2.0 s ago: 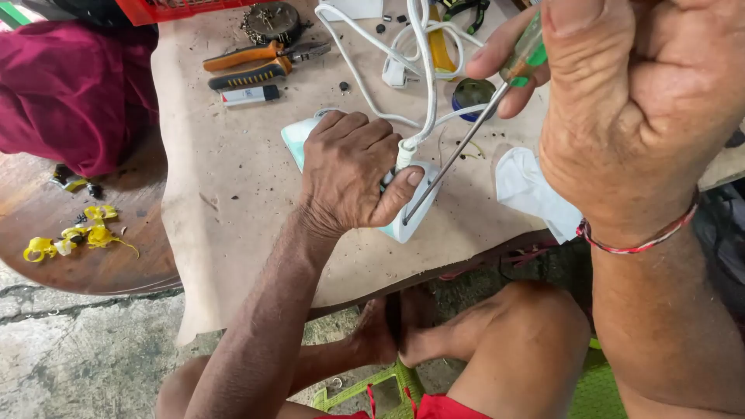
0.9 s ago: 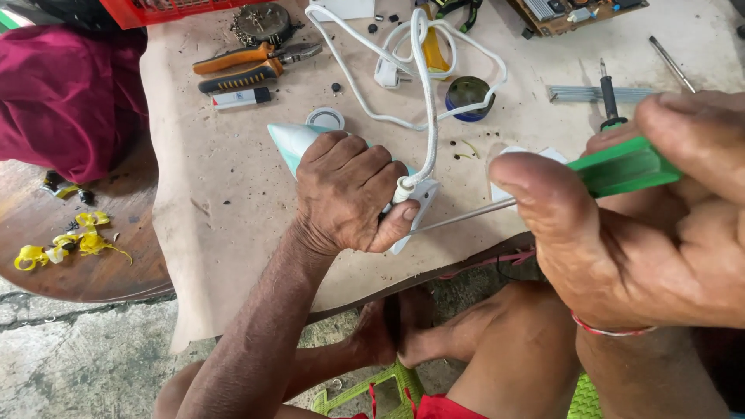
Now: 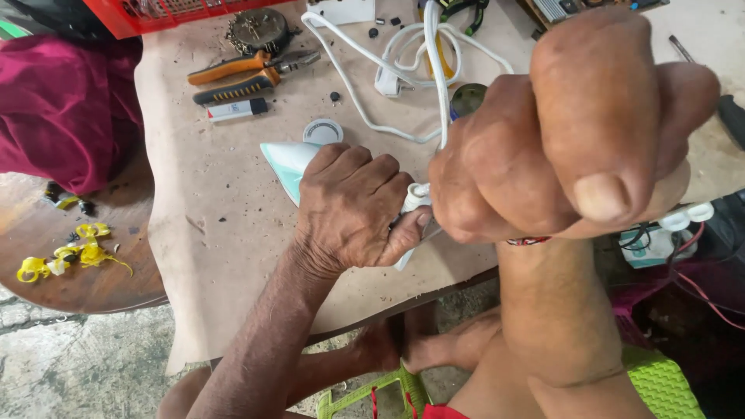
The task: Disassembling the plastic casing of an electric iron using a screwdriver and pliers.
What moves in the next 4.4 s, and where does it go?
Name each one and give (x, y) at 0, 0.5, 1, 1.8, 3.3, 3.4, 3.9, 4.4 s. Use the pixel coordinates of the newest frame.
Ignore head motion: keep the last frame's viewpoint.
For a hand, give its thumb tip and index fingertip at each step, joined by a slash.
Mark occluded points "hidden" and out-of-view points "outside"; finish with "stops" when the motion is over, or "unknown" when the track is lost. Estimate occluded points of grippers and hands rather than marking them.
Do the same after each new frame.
green-handled screwdriver: hidden hidden (504, 290) (519, 205) (459, 225) (450, 226) (451, 227) (431, 223)
right hand: (691, 72)/(602, 195) (601, 194)/(538, 196) (557, 261)/(438, 276) (515, 245)/(541, 142) (601, 243)/(470, 132) (681, 251)/(548, 131) (732, 350)/(605, 217) (597, 313)/(501, 189)

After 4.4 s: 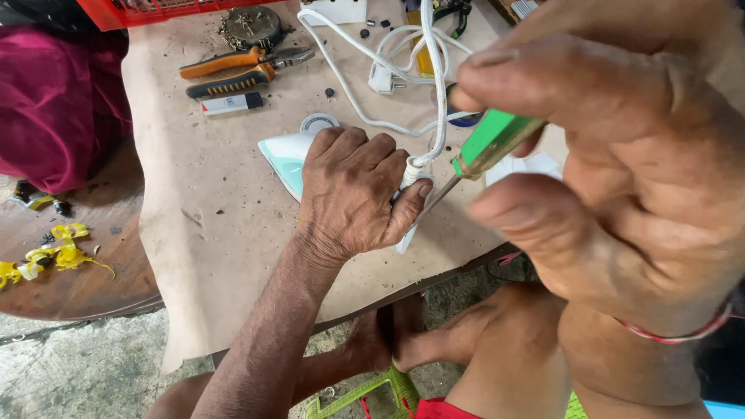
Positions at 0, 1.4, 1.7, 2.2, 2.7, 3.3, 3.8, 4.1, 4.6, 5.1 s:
white and turquoise electric iron: (338, 183) (352, 190) (352, 190) (352, 190) (361, 185) (360, 177) (359, 179) (359, 178) (361, 168) (367, 172)
green-handled screwdriver: (463, 169) (412, 106) (439, 122) (442, 139) (524, 62) (488, 59) (490, 64) (502, 60) (537, 48) (515, 60)
left hand: (427, 178)/(386, 183) (421, 191)/(403, 198) (422, 191)/(401, 199) (421, 207)/(407, 212) (456, 171)/(450, 150) (443, 158)/(410, 86) (438, 163)/(428, 114) (443, 164)/(432, 153) (452, 163)/(447, 147) (459, 157)/(422, 156)
right hand: (610, 231)/(528, 131) (448, 179)/(495, 22) (405, 176)/(416, 163) (417, 197)/(406, 157) (488, 110)/(476, 87) (461, 102)/(459, 90) (457, 108)/(462, 106) unknown

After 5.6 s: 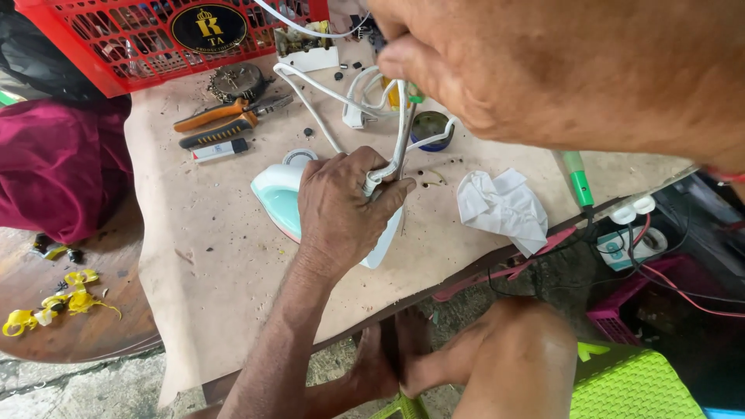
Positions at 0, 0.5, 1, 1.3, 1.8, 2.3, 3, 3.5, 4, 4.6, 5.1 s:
white and turquoise electric iron: (322, 209) (322, 209) (323, 210) (321, 211) (324, 208) (325, 208) (330, 213) (314, 164) (337, 166) (367, 151) (360, 164)
green-handled screwdriver: (414, 102) (426, 104) (437, 68) (425, 88) (447, 105) (546, 108) (363, 180) (384, 151) (467, 142) (465, 187) (418, 206)
left hand: (403, 180)/(382, 173) (414, 190)/(394, 166) (414, 180)/(397, 167) (420, 180)/(380, 180) (406, 185)/(394, 175) (420, 208)/(394, 148) (293, 189)/(284, 170) (246, 91)/(252, 71) (308, 72)/(324, 79) (331, 54)/(354, 67) (318, 44)/(345, 62)
right hand: (410, 116)/(410, 59) (449, 88)/(406, 71) (401, 69)/(434, 31) (393, 133)/(395, 126) (421, 157)/(407, 131) (494, 147)/(479, 138) (357, 219)/(373, 173) (366, 188)/(417, 207) (461, 193)/(447, 179) (452, 220)/(436, 206) (426, 246)/(404, 230)

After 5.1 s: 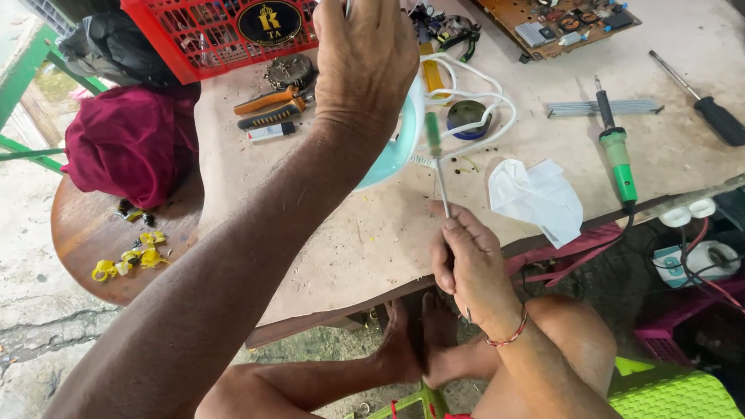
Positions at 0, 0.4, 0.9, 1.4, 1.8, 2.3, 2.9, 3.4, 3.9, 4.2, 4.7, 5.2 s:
white and turquoise electric iron: (387, 137) (371, 135) (357, 157) (342, 157) (314, 158) (323, 186) (311, 187) (312, 187) (321, 185) stops
green-handled screwdriver: (442, 186) (513, 171) (480, 188) (428, 200) (626, 215) (504, 209) (370, 137) (349, 136) (429, 132) (413, 123) stops
left hand: (356, 28)/(379, 44) (345, 27)/(351, 51) (312, 93)/(321, 92) (303, 93)/(301, 73) (280, 127)/(270, 113) (290, 157)/(285, 135) (283, 155)/(277, 142) stops
right hand: (448, 225)/(428, 209) (501, 207)/(487, 194) (466, 230)/(448, 213) (420, 248)/(396, 241) (513, 228)/(490, 222) (412, 214)/(403, 208) (329, 184)/(337, 180) (340, 185)/(319, 173) (384, 146)/(380, 149) (372, 147)/(378, 148) stops

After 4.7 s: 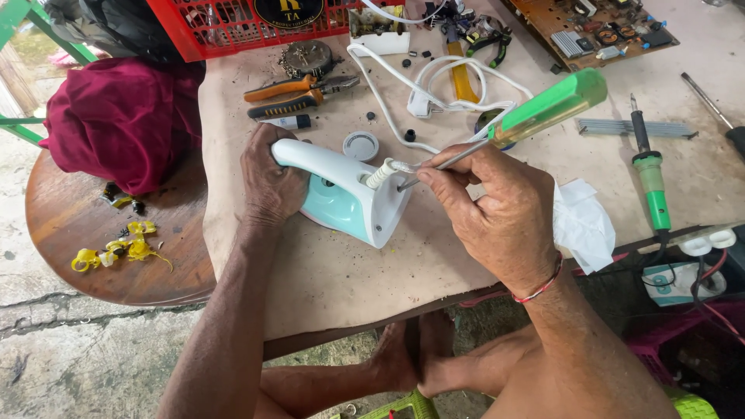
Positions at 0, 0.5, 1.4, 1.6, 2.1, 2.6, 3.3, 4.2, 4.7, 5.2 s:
white and turquoise electric iron: (343, 193) (344, 194) (344, 193) (344, 193) (344, 194) (342, 193) (329, 143) (318, 205) (317, 208) (300, 185)
green-handled screwdriver: (487, 141) (487, 141) (465, 113) (479, 102) (476, 142) (500, 148) (467, 196) (446, 155) (409, 191) (464, 188)
left hand: (304, 155)/(295, 143) (304, 156)/(295, 144) (306, 154)/(294, 142) (305, 156)/(294, 142) (305, 159)/(293, 144) (302, 156)/(293, 143) (326, 119)/(304, 134) (287, 231)/(297, 242) (299, 253)/(300, 243) (277, 213)/(264, 214)
right hand: (428, 167)/(439, 164) (427, 167)/(438, 163) (418, 159)/(420, 148) (431, 157)/(425, 136) (425, 165)/(437, 160) (458, 169)/(441, 167) (483, 233)/(470, 206) (468, 212)/(465, 166) (457, 233)/(430, 186) (493, 228)/(485, 211)

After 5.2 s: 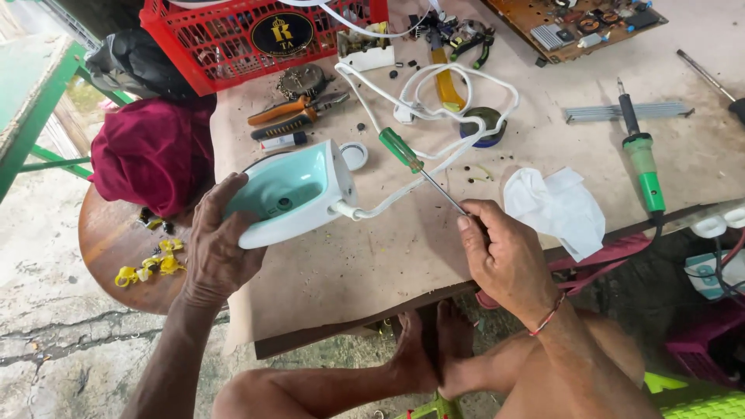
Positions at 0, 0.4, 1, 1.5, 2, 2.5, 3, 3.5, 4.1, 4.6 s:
white and turquoise electric iron: (289, 196) (297, 195) (296, 188) (293, 187) (304, 197) (308, 200) stops
green-handled screwdriver: (435, 186) (428, 195) (433, 191) (447, 190) (528, 235) (467, 197) (460, 198) (473, 187) (497, 216) (498, 186)
left hand: (270, 222)/(258, 224) (283, 209)/(281, 223) (282, 199)/(279, 213) (286, 222)/(273, 211) (292, 245)/(282, 224) (366, 245)/(321, 229) (347, 253)/(320, 228) stops
right hand: (464, 221)/(457, 206) (459, 225)/(457, 213) (465, 223)/(463, 212) (476, 222)/(468, 208) (459, 200)/(438, 194) (418, 189)/(410, 190) (417, 187)/(405, 190) (426, 182)/(416, 190) (432, 194)/(413, 193) (441, 179)/(415, 186)

